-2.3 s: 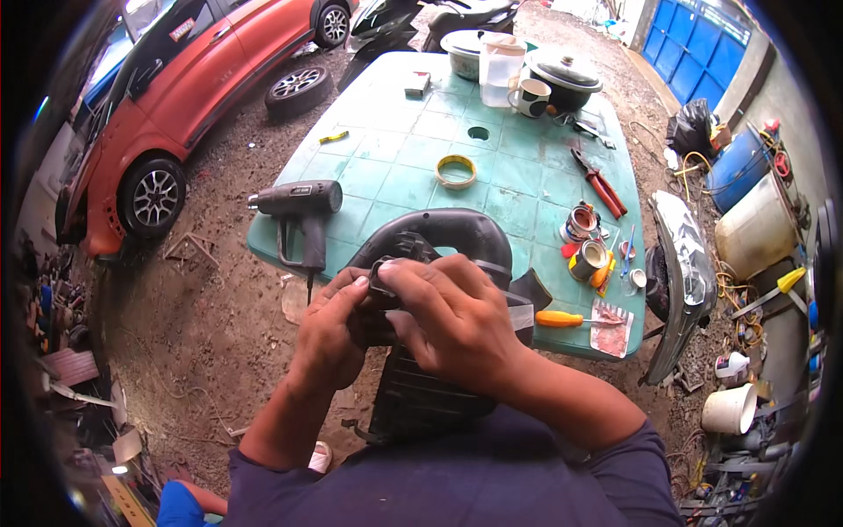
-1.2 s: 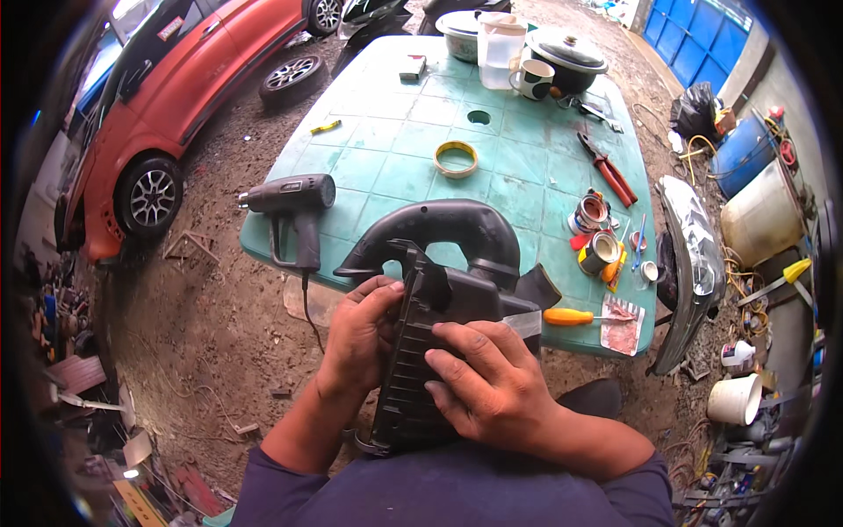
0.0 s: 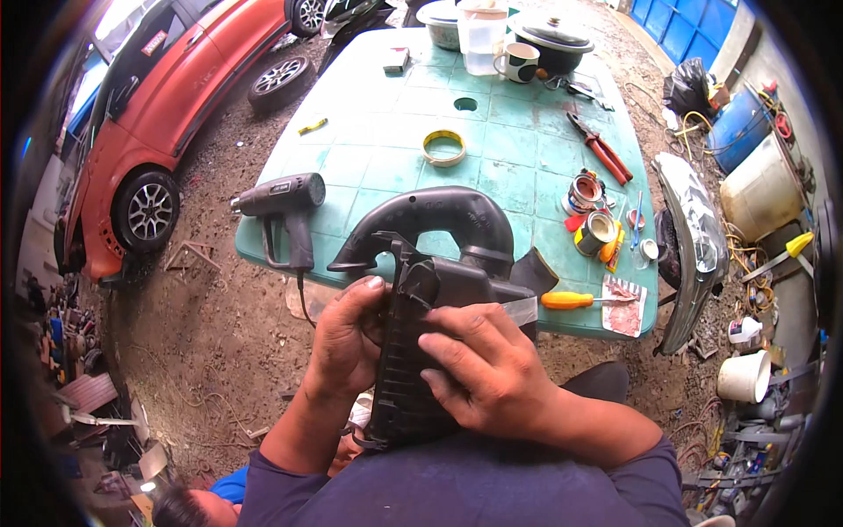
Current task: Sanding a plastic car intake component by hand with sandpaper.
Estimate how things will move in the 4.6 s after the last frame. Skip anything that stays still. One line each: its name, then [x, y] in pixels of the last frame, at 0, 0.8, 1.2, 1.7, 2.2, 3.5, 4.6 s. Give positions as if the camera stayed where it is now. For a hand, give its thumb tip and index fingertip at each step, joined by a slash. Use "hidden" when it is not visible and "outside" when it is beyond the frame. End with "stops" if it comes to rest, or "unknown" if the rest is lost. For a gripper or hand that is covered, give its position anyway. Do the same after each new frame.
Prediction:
left hand: [373, 281]/[402, 277] [389, 315]/[405, 277] [400, 325]/[406, 273] [402, 327]/[409, 280] [409, 328]/[417, 284] [409, 320]/[422, 284] [390, 315]/[418, 275]
right hand: [435, 371]/[430, 339] [434, 313]/[432, 296] [437, 310]/[432, 296] [435, 309]/[434, 300] stops

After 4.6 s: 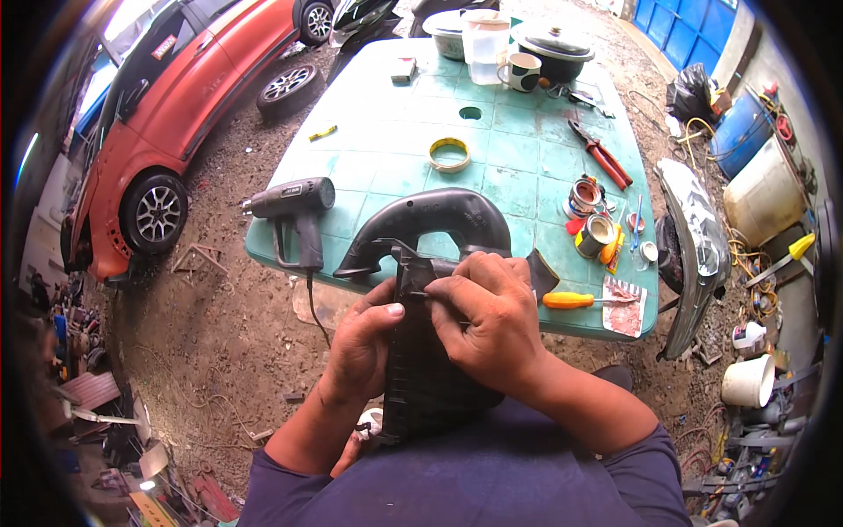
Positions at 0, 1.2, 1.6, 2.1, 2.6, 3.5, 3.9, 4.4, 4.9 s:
left hand: [397, 309]/[425, 272] [376, 303]/[406, 279] [375, 303]/[405, 272] [389, 309]/[413, 268] [396, 311]/[411, 263] [411, 319]/[418, 269] [414, 317]/[417, 265] [417, 319]/[426, 267] [411, 311]/[429, 269]
right hand: [436, 304]/[435, 295] [437, 295]/[431, 278] [434, 285]/[433, 274] [432, 283]/[432, 277] [453, 292]/[443, 281] [445, 288]/[447, 281] [447, 282]/[440, 272] [449, 287]/[447, 274] [440, 281]/[446, 275]

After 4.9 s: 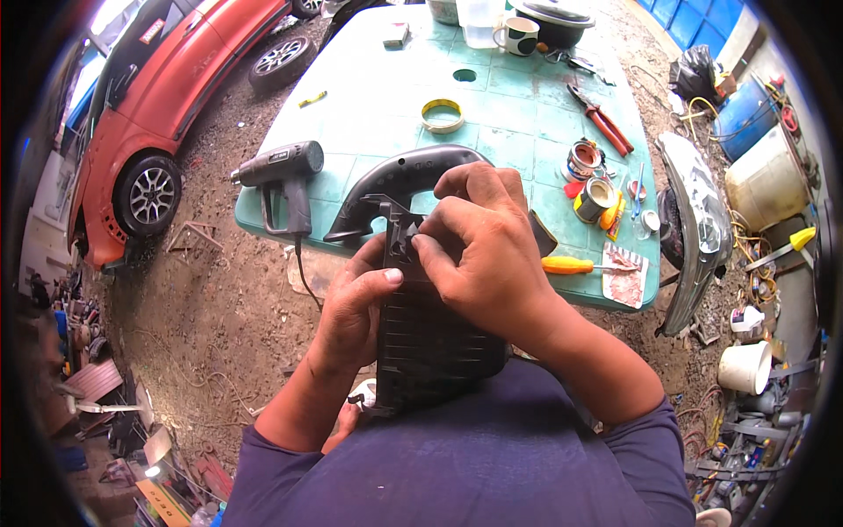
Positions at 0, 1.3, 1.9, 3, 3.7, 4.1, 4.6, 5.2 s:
black plastic air intake housing with curved duct: [435, 275] [434, 272] [438, 273] [428, 276] [422, 279] [416, 279] stops
small black patch piece: [408, 238] [321, 244] [422, 242] [413, 240] [421, 240] [426, 234] [418, 234] [419, 236]
left hand: [398, 272]/[418, 229] [287, 250]/[289, 225] [365, 274]/[328, 227] [401, 283]/[404, 232] [408, 287]/[411, 237] [413, 286]/[417, 238] [414, 283]/[420, 238] [417, 284]/[424, 241]
right hand: [429, 240]/[435, 233] [462, 257]/[450, 222] [447, 271]/[441, 253] [430, 268]/[433, 259] [439, 268]/[443, 258] [440, 261]/[445, 253] [423, 260]/[429, 250] [437, 265]/[428, 247]

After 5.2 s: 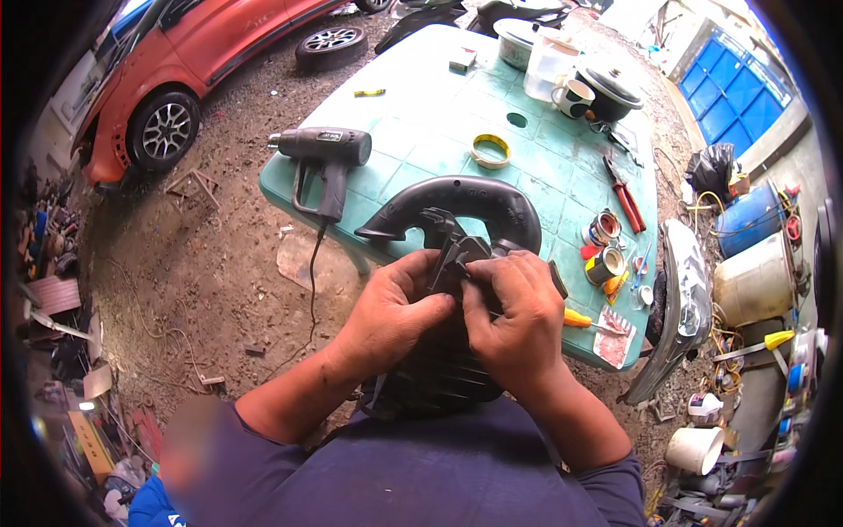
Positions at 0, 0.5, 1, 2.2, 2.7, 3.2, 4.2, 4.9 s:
black plastic air intake housing with curved duct: [448, 295] [450, 296] [460, 297] [468, 297] stops
small black patch piece: [465, 257] [463, 257] [460, 257] [456, 256] [456, 258] [462, 264] [448, 259] [446, 261]
left hand: [452, 300]/[463, 262] [455, 287]/[469, 266] [453, 282]/[466, 265] [449, 282]/[458, 262] [453, 289]/[461, 260] [454, 298]/[462, 267] [441, 286]/[453, 255] [444, 287]/[455, 260]
right hand: [476, 287]/[475, 269] [496, 291]/[481, 267] [485, 261]/[482, 237] [480, 266]/[481, 237] [476, 263]/[472, 235] [481, 261]/[473, 242] [472, 254]/[459, 234] [469, 256]/[464, 236]

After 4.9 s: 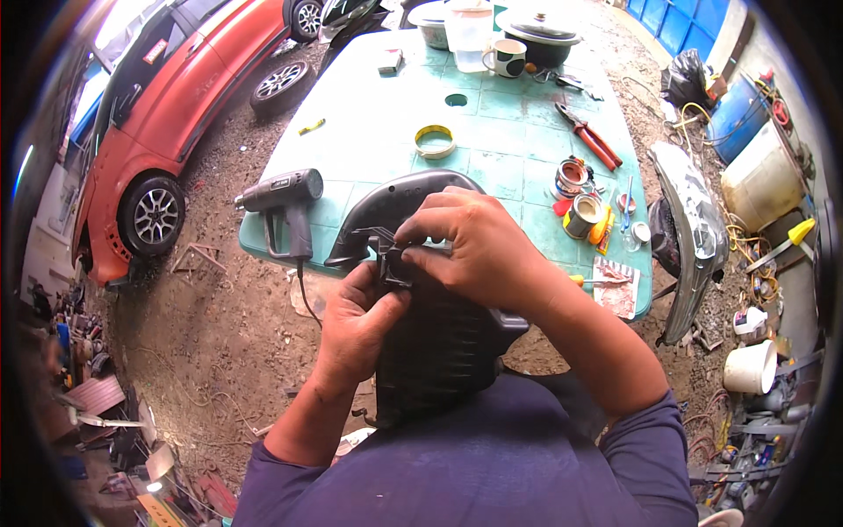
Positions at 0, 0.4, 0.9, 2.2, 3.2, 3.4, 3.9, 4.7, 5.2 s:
left hand: [403, 293]/[408, 263] [401, 291]/[409, 261] [402, 293]/[409, 262] [397, 299]/[395, 263] [395, 295]/[403, 262] [397, 301]/[404, 262] [408, 315]/[408, 258] [418, 317]/[416, 263] [420, 318]/[413, 265]
right hand: [415, 257]/[405, 239] [432, 278]/[406, 247] [423, 262]/[402, 241] [406, 261]/[409, 257] [431, 288]/[411, 247] [424, 293]/[405, 254] [419, 293]/[420, 280] [420, 295]/[422, 289] [420, 293]/[423, 290]

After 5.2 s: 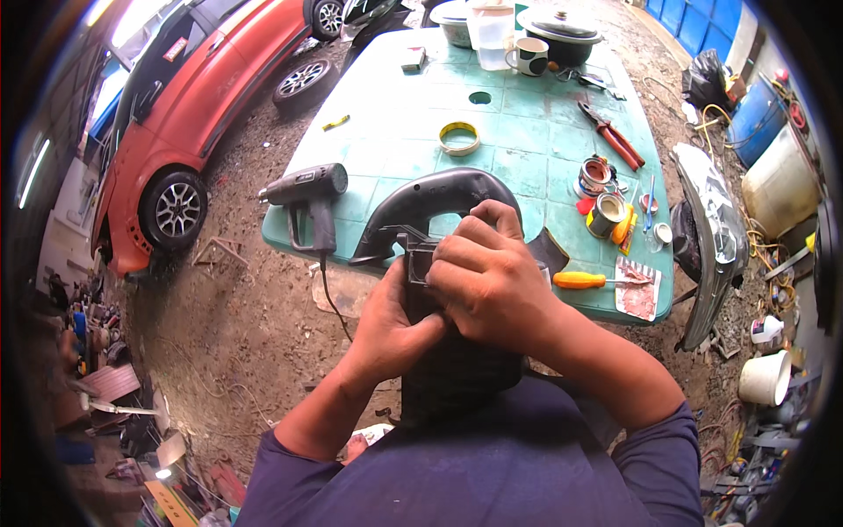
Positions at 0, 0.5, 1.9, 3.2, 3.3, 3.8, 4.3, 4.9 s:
black plastic air intake housing with curved duct: [452, 295] [454, 296] [449, 295] [441, 288] [436, 280] [466, 271] [465, 277] [471, 277]
small black patch piece: [420, 265] [424, 262] [413, 276] [386, 303] [378, 297] [401, 277] [428, 267] [439, 261]
left hand: [443, 313]/[437, 260] [443, 309]/[440, 255] [427, 289]/[430, 267] [394, 309]/[405, 279] [385, 300]/[397, 271] [393, 271]/[412, 246] [408, 287]/[442, 245] [438, 313]/[444, 255]
right hand: [444, 288]/[446, 285] [452, 286]/[436, 266] [452, 300]/[455, 266] [443, 329]/[452, 267] [448, 332]/[454, 272] [454, 331]/[449, 290] [469, 323]/[464, 283] [467, 295]/[470, 283]

